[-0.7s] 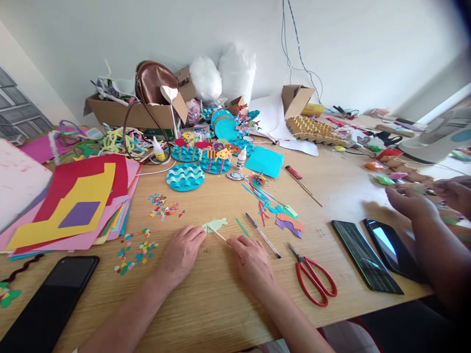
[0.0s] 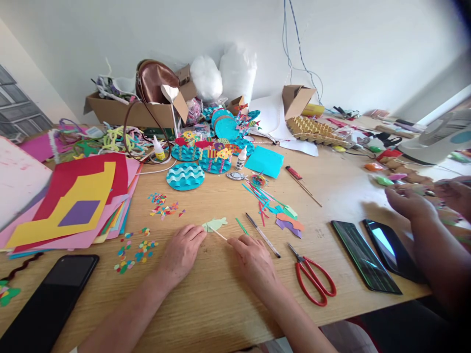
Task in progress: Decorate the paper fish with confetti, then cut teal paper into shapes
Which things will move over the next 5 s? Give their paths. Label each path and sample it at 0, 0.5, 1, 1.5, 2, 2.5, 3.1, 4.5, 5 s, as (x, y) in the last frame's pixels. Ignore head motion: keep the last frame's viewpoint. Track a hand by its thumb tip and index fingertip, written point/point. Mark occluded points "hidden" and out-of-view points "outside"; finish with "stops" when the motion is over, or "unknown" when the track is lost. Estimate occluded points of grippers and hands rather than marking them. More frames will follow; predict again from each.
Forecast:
thin wooden stick: (227, 241) (229, 240) (231, 235) (226, 239) (228, 240) (235, 245) (238, 245) (236, 233) (239, 227)
left hand: (197, 238)/(208, 234) (197, 238)/(208, 234) (197, 238)/(208, 234) (197, 238)/(208, 234) (197, 238)/(208, 234) (195, 238)/(207, 233) (196, 238)/(207, 233) (182, 220)/(192, 219) (174, 237)/(178, 245)
right hand: (238, 247)/(226, 244) (239, 243)/(226, 241) (238, 240)/(227, 238) (234, 245)/(221, 242) (236, 244)/(224, 242) (244, 250)/(232, 248) (245, 248)/(234, 246) (231, 223)/(232, 223) (232, 220)/(235, 221)

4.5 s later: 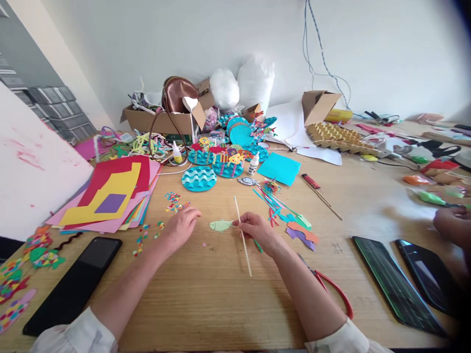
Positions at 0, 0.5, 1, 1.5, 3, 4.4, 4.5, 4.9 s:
thin wooden stick: (243, 235) (246, 230) (247, 229) (247, 230) (235, 241) (229, 228) stops
left hand: (193, 218)/(202, 218) (184, 232)/(188, 240) (201, 242)/(205, 247) (201, 241)/(205, 248) (218, 228)/(216, 227) (208, 232)/(216, 232) stops
right hand: (238, 225)/(240, 226) (239, 222)/(242, 223) (242, 220)/(242, 222) (242, 221)/(242, 223) (226, 231)/(228, 229) (224, 222)/(223, 227) stops

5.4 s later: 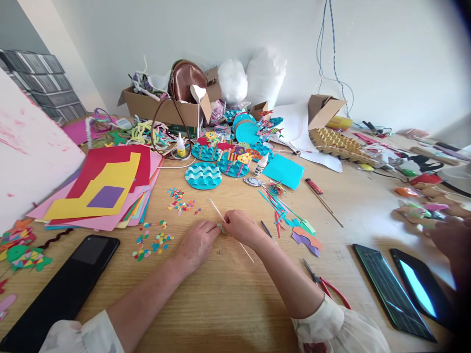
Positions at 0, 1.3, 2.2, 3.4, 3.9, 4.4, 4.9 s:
thin wooden stick: (232, 230) (248, 198) (240, 209) (241, 213) stops
right hand: (227, 225)/(226, 228) (238, 208)/(234, 212) (232, 214)/(228, 221) (245, 208)/(242, 213) (239, 212)/(237, 217) (235, 214)/(233, 221) (246, 208)/(242, 213)

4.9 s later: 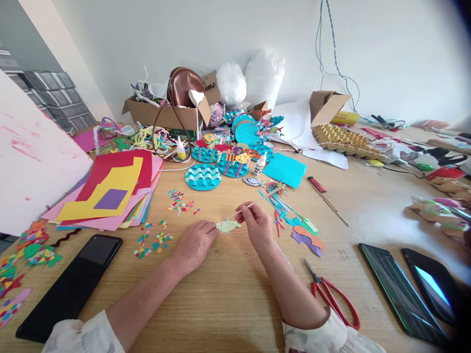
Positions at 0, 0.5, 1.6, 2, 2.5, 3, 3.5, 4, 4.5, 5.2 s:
thin wooden stick: (241, 211) (244, 209) (244, 212) (245, 211) (261, 205) (246, 226) (239, 230) (240, 229) (239, 233) (234, 236)
teal confetti dot: hidden hidden hidden hidden hidden (213, 222) (223, 218) (224, 219) (225, 226) hidden
left hand: (214, 236)/(222, 235) (163, 231)/(167, 235) (160, 244)/(165, 248) (162, 246)/(168, 246) (170, 240)/(173, 247) (212, 224)/(212, 222) (221, 220)/(219, 221) (222, 219)/(221, 220) (212, 236)/(223, 235) (214, 237)/(224, 234)
right hand: (242, 207)/(239, 212) (245, 206)/(242, 212) (245, 207)/(242, 212) (245, 207)/(242, 213) (247, 207)/(243, 210) (231, 218)/(229, 219) (228, 222)/(225, 223) (229, 220)/(226, 223) (230, 226)/(226, 228) (227, 227)/(222, 230)

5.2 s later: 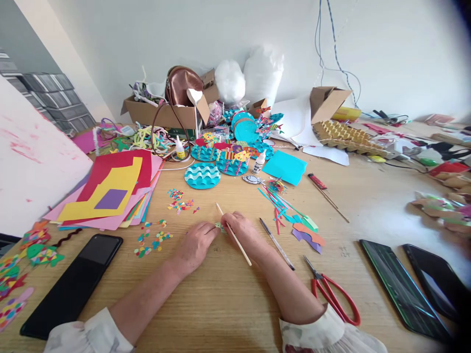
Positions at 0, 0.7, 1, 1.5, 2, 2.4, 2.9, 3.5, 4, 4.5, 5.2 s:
thin wooden stick: (233, 234) (231, 234) (238, 228) (248, 213) (242, 214) (243, 213) (244, 212) (259, 213) (255, 222) stops
left hand: (214, 235)/(223, 233) (216, 236)/(225, 232) (216, 236)/(225, 232) (212, 234)/(222, 232) (214, 234)/(222, 231) (216, 235)/(222, 232) (216, 235)/(223, 232) (193, 217)/(200, 211) (148, 241)/(154, 244) (129, 253)/(136, 258) (140, 228)/(145, 232)
right hand: (226, 225)/(222, 228) (223, 226)/(221, 229) (227, 218)/(222, 220) (234, 214)/(235, 230) (231, 217)/(229, 226) (232, 215)/(234, 229) (232, 215)/(234, 229) (243, 209)/(237, 214) (238, 212)/(232, 209) stops

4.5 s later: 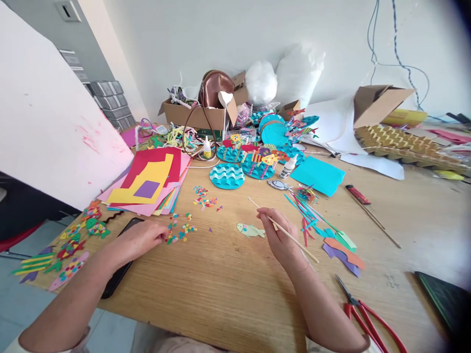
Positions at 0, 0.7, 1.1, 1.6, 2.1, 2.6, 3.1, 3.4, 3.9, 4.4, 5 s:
thin wooden stick: (282, 229) (281, 229) (282, 229) (282, 230) (267, 235) (264, 233) (272, 230) (271, 230) (264, 234) (258, 238) (258, 236)
red-orange confetti dot: hidden hidden hidden hidden (237, 218) (249, 217) (251, 218) (251, 218) (248, 220) (246, 227) (247, 225)
left hand: (159, 238)/(164, 244) (169, 218)/(173, 222) (171, 216)/(172, 220) (173, 213)/(173, 218) (237, 218)/(234, 214) (248, 222)/(248, 219) (250, 220)/(251, 220) (249, 219)/(247, 223) (249, 223)/(247, 228) (232, 232)/(239, 236) (233, 230)/(236, 234)
right hand: (263, 216)/(256, 214) (262, 217)/(255, 214) (263, 216)/(256, 214) (263, 217)/(256, 214) (250, 223)/(248, 218) (252, 222)/(248, 220) (254, 220)/(254, 215) (255, 220)/(254, 215) (252, 223)/(248, 220) (253, 229)/(246, 229) (252, 226)/(245, 226)

